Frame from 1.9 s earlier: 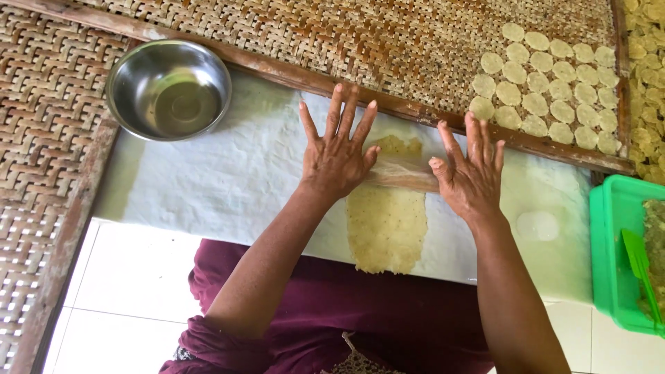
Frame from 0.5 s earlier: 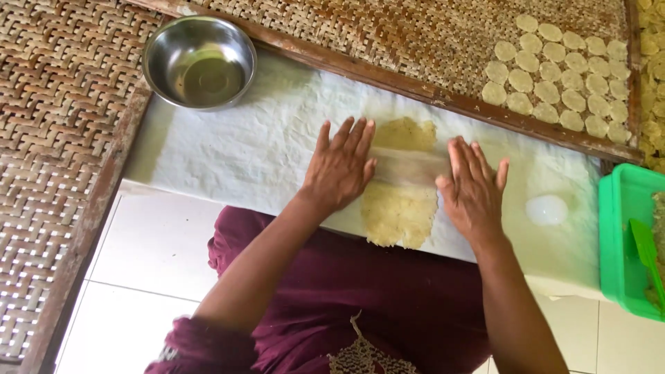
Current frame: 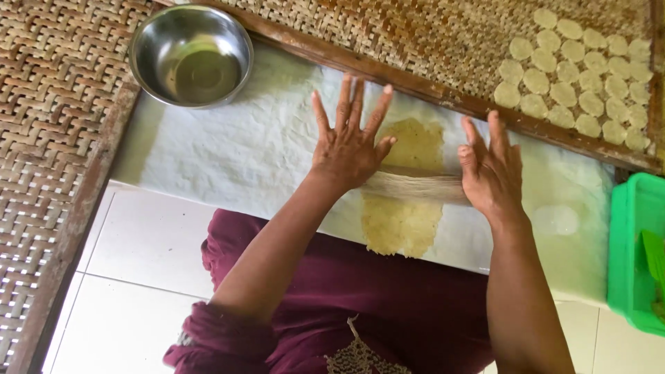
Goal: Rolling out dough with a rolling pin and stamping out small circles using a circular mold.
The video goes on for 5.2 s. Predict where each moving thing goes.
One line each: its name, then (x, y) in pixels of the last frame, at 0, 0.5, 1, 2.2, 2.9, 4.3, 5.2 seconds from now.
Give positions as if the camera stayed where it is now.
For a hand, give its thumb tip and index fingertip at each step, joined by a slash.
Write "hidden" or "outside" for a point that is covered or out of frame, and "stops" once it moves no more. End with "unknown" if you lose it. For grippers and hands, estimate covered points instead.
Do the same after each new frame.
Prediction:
plastic-wrapped wooden rolling pin: (416, 185) (407, 199) (408, 192) (410, 182) (411, 131) (407, 167) (413, 192)
left hand: (394, 138)/(388, 88) (373, 181)/(367, 138) (374, 164)/(369, 119) (356, 186)/(372, 147) (393, 85)/(396, 39) (382, 125)/(377, 81) (386, 150)/(382, 101)
right hand: (468, 145)/(471, 117) (444, 190)/(461, 158) (452, 172)/(465, 144) (434, 212)/(443, 172) (458, 103)/(476, 70) (446, 135)/(457, 104) (465, 158)/(461, 140)

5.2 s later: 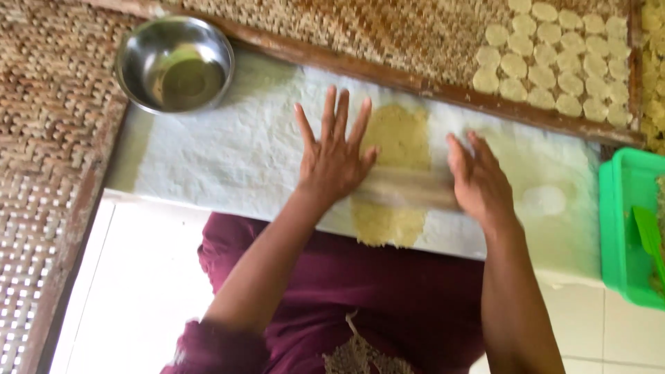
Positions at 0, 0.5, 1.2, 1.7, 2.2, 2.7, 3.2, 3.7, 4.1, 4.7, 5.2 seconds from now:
plastic-wrapped wooden rolling pin: (407, 188) (400, 224) (399, 202) (396, 177) (400, 120) (398, 149) (400, 157) (397, 171) (395, 184) (391, 201) (404, 140)
left hand: (377, 149)/(369, 101) (356, 205)/(349, 162) (366, 179)/(358, 139) (352, 186)/(368, 145) (388, 73)/(383, 22) (367, 139)/(356, 100) (378, 109)/(367, 58) (358, 150)/(342, 117) (357, 176)/(344, 137) (351, 219)/(340, 173) (364, 88)/(363, 38)
right hand: (457, 151)/(453, 133) (452, 220)/(461, 190) (431, 205)/(436, 169) (422, 202)/(433, 164) (443, 87)/(460, 48) (430, 154)/(450, 117) (444, 110)/(456, 83) (442, 155)/(446, 133) (438, 186)/(452, 153) (432, 230)/(458, 190) (443, 93)/(456, 65)

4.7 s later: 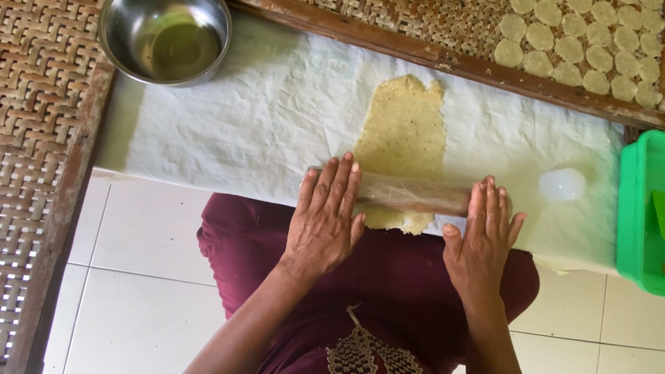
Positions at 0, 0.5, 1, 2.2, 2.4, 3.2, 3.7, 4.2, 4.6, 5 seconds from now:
plastic-wrapped wooden rolling pin: (407, 193) (423, 124) (414, 162) (235, 148) (219, 139) (218, 119) stops
small white plastic circular mold: (562, 185) (562, 185) (562, 185) (562, 185) (562, 185) (504, 146) (406, 107) (400, 108) (403, 108) (407, 106)
left hand: (362, 211)/(353, 160) (383, 65)/(386, 5) (380, 164)/(375, 117) (220, 198)/(202, 146) (205, 196)/(183, 145) (321, 102)/(337, 73) (334, 113)/(346, 78) (344, 132)/(357, 107) (347, 133)/(361, 110) (353, 128)/(365, 109)
right hand: (450, 227)/(478, 183) (472, 75)/(488, 43) (451, 169)/(467, 132) (587, 227)/(595, 212) (583, 219)/(604, 201) (494, 163)/(502, 124) (401, 122)/(393, 84) (399, 121)/(391, 83) (401, 122)/(396, 84) (405, 124)/(400, 88)

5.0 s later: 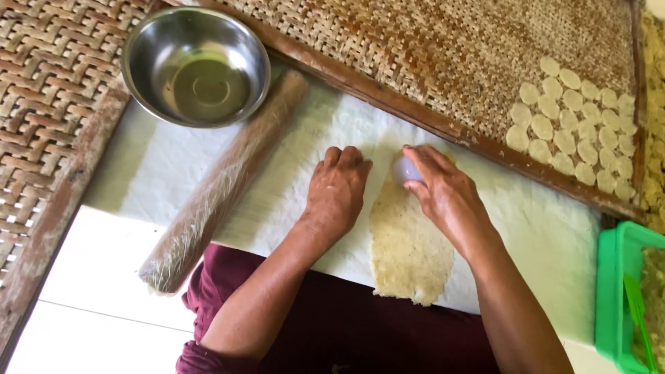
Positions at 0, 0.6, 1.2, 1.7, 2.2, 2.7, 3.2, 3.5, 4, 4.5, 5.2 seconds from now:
small white plastic circular mold: (408, 170) (410, 176) (410, 177) (412, 177) (413, 178) (414, 176) (473, 182) (447, 187) stops
right hand: (408, 190)/(405, 154) (404, 192)/(409, 149) (416, 191)/(403, 162) (417, 190)/(404, 161) (415, 195)/(406, 161) (417, 193)/(407, 160) (467, 195)/(473, 161) (442, 199)/(443, 169) (438, 196)/(436, 163) stops

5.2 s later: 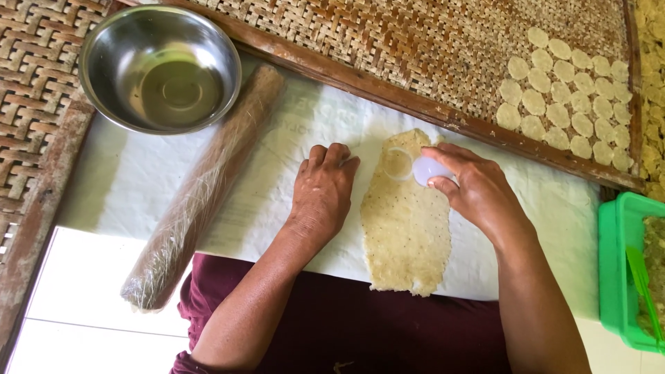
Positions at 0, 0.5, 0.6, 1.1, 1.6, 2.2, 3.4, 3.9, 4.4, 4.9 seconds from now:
small white plastic circular mold: (431, 171) (465, 151) (480, 151) (397, 188) (388, 188) (391, 192) (391, 191) (437, 196) (424, 196) (425, 199)
right hand: (428, 185)/(424, 151) (462, 170)/(461, 139) (477, 166)/(484, 126) (398, 204)/(391, 170) (390, 204)/(382, 171) (389, 205)/(383, 172) (396, 211)/(380, 183) (436, 215)/(433, 179) (422, 213)/(417, 180) (420, 218)/(413, 182)

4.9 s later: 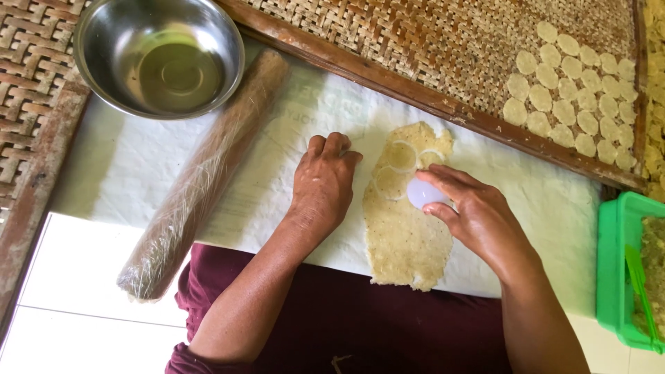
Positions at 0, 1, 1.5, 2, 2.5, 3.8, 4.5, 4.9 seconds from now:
small white plastic circular mold: (427, 192) (482, 178) (419, 212) (382, 212) (383, 212) (385, 213) (387, 214) (438, 221)
right hand: (422, 212)/(416, 175) (473, 197)/(477, 164) (423, 234)/(415, 193) (384, 236)/(375, 196) (383, 236)/(373, 197) (385, 240)/(369, 200) (388, 239)/(379, 199) (433, 244)/(431, 201)

